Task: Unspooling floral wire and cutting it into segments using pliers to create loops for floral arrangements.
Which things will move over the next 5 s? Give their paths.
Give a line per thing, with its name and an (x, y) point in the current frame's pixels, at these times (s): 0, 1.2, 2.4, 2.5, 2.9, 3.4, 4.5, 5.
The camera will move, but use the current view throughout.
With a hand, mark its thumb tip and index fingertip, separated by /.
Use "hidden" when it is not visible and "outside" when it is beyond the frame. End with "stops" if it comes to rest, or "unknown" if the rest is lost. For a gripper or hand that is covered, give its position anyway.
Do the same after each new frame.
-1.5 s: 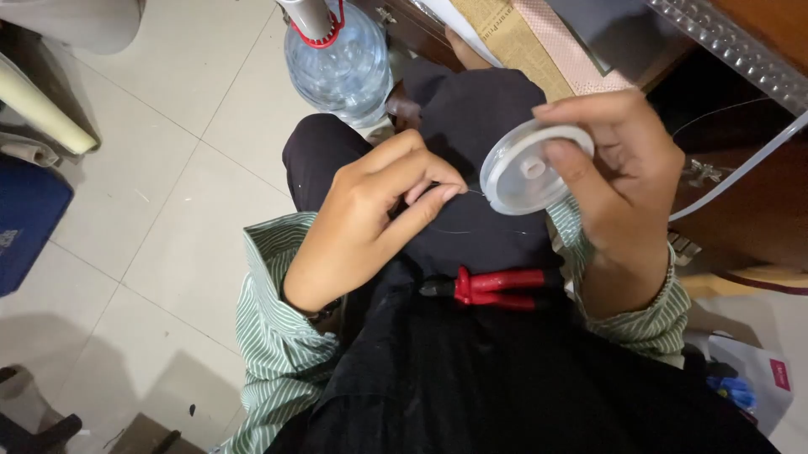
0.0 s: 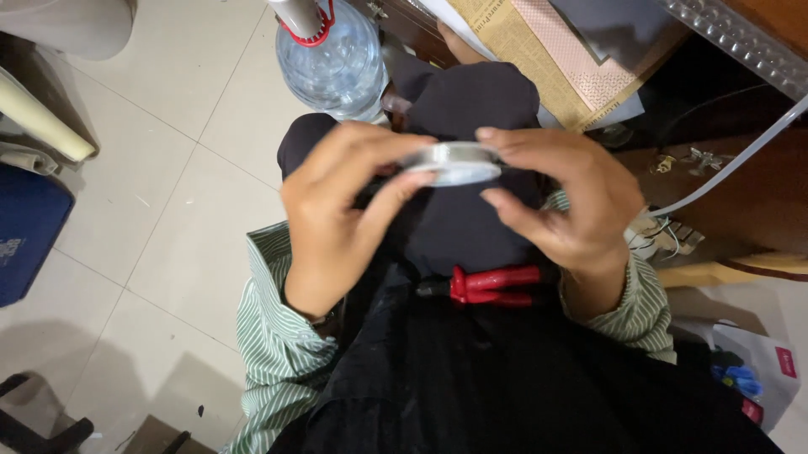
white plastic spool of silver floral wire: (454, 164) (457, 158) (454, 153) (460, 146) (464, 116) (468, 131) (451, 124) (446, 121)
left hand: (428, 170)/(424, 144) (426, 159)/(436, 130) (448, 162)/(448, 108) (431, 148)/(431, 133) (429, 140)/(417, 140) (441, 131)/(445, 102) (422, 128)/(423, 103) (422, 138)/(417, 95)
right hand: (481, 184)/(509, 154) (465, 162)/(488, 132) (458, 167)/(485, 147) (472, 162)/(502, 132) (492, 144)/(510, 112) (486, 134)/(500, 97) (466, 112)/(485, 85) (466, 102)/(472, 78)

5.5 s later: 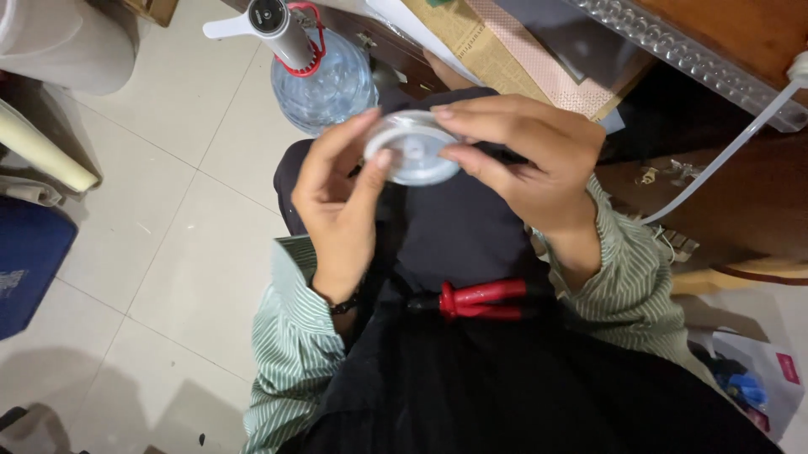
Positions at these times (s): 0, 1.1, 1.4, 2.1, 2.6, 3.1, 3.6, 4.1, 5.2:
white plastic spool of silver floral wire: (414, 149) (370, 110) (383, 71) (474, 17) outside outside outside outside outside
red-handled cutting pliers: (467, 300) (467, 300) (468, 302) (579, 168) (565, 6) outside outside outside outside
left hand: (387, 154)/(369, 120) (339, 97)/(349, 85) (348, 56)/(367, 32) outside outside outside outside outside outside
right hand: (434, 142)/(446, 120) (494, 244)/(512, 231) (506, 317)/(495, 307) (579, 193)/(560, 152) (572, 37)/(561, 42) (572, 18)/(574, 32) (583, 5)/outside outside (564, 12)/outside

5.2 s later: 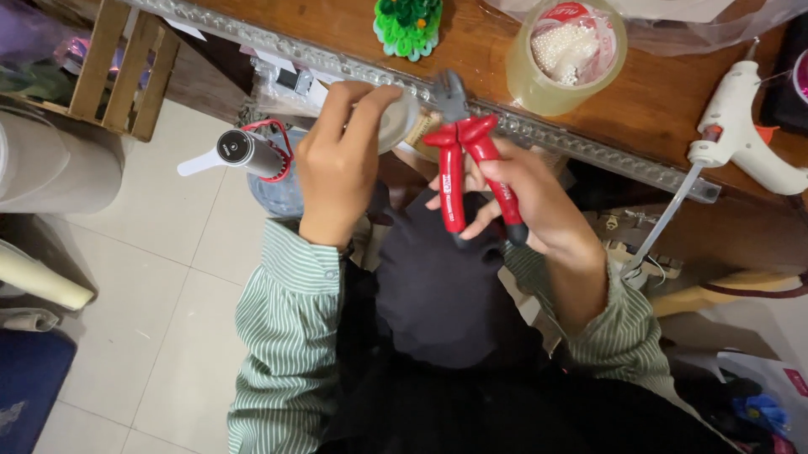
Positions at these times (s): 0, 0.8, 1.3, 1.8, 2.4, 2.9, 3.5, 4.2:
white plastic spool of silver floral wire: (393, 119) (423, 179) (405, 185) (393, 108) (416, 108) (416, 135) (399, 131) (405, 95)
red-handled cutting pliers: (465, 149) (539, 104) (594, 96) (558, 148) (526, 107) (547, 84) (628, 83) (513, 166)
left hand: (356, 101)/(390, 89) (408, 155)/(430, 142) (403, 168)/(412, 147) (376, 77)/(394, 73) (403, 91)/(424, 80) (415, 113)/(430, 105) (389, 106)/(402, 99) (386, 67)/(400, 61)
right hand: (476, 162)/(446, 140) (467, 141)/(526, 177) (512, 117)/(536, 110) (532, 168)/(525, 137) (487, 123)/(486, 107) (480, 102)/(502, 133) (549, 96)/(572, 77) (499, 173)/(488, 159)

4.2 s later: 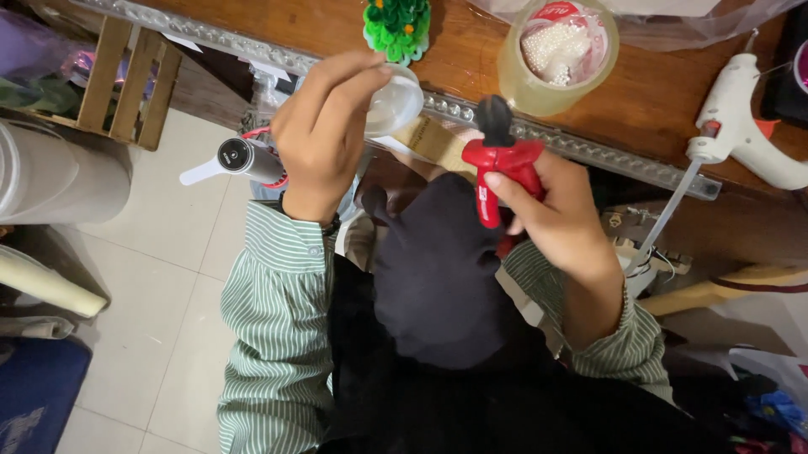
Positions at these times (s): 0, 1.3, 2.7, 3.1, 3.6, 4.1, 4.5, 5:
white plastic spool of silver floral wire: (390, 102) (417, 75) (418, 72) (407, 90) (404, 93) (417, 85) stops
red-handled cutting pliers: (505, 168) (475, 115) (478, 98) (472, 97) (474, 96) (477, 99) (477, 102) (480, 109)
left hand: (370, 75)/(383, 69) (401, 50)/(418, 45) (411, 35)/(423, 32) (392, 57)/(408, 49) (385, 64)/(412, 38) (389, 63)/(418, 44) (386, 64)/(427, 44) (380, 63)/(422, 37)
right hand: (491, 175)/(480, 161) (458, 134)/(476, 108) (467, 103)/(443, 98) (460, 96)/(428, 98) (464, 98)/(429, 113) (468, 99)/(428, 110) (471, 110)/(444, 116) (478, 119)/(475, 125)

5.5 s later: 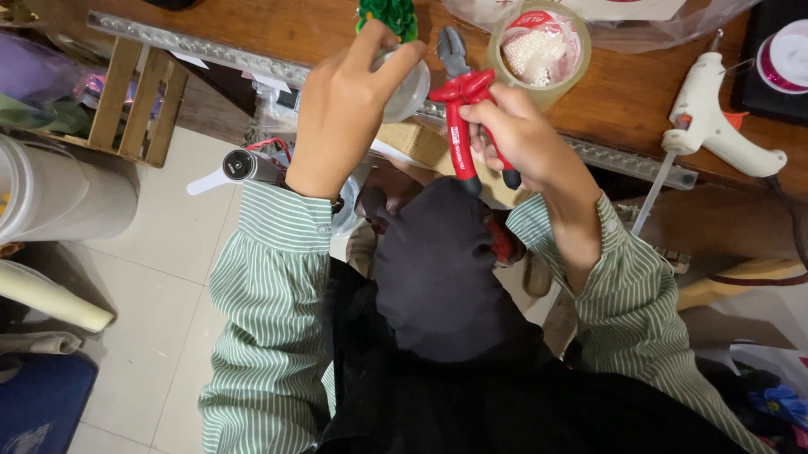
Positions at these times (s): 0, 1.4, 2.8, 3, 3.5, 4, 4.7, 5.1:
white plastic spool of silver floral wire: (403, 88) (401, 84) (342, 248) (345, 254) (418, 272) (475, 287) (469, 275) (427, 274)
red-handled cutting pliers: (467, 103) (466, 87) (483, 155) (476, 321) (462, 389) stops
left hand: (371, 68)/(413, 45) (376, 62)/(408, 29) (323, 232)/(332, 207) (324, 239)/(332, 211) (390, 269)/(390, 222) (440, 290)/(434, 245) (441, 281)/(424, 233) (410, 273)/(404, 244)
right hand: (465, 112)/(461, 123) (443, 90)/(434, 107) (483, 160)/(470, 163) (490, 338)/(480, 313) (474, 400)/(490, 379) (501, 313)/(472, 255) (496, 277)/(503, 260) (515, 269)/(515, 260)

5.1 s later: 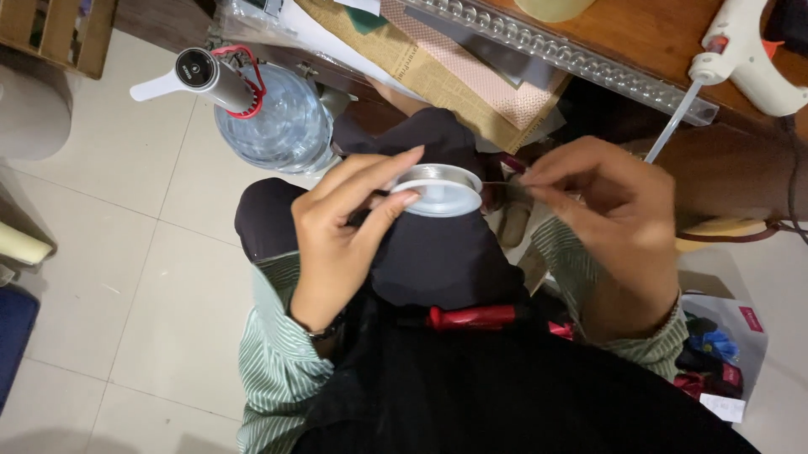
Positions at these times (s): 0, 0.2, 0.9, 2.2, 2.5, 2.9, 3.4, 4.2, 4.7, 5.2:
white plastic spool of silver floral wire: (436, 190) (427, 182) (445, 229) (412, 208) (417, 183) (457, 146) (458, 154) (438, 186) (438, 146) (373, 34)
left hand: (415, 190)/(412, 152) (404, 185)/(401, 158) (456, 218)/(453, 194) (393, 183)/(375, 172) (399, 171)/(368, 158) (402, 173)/(378, 127) (380, 126)/(392, 94) (436, 145)/(410, 145) (430, 133)/(429, 104) outside
right hand: (531, 193)/(535, 182) (552, 156)/(556, 156) (606, 38)/(616, 49) (460, 230)/(471, 224) (444, 213)/(469, 175) (475, 170)/(473, 147) (477, 181)/(462, 155) (457, 210)/(462, 206) (456, 180)/(458, 168) (475, 311)/(457, 302)

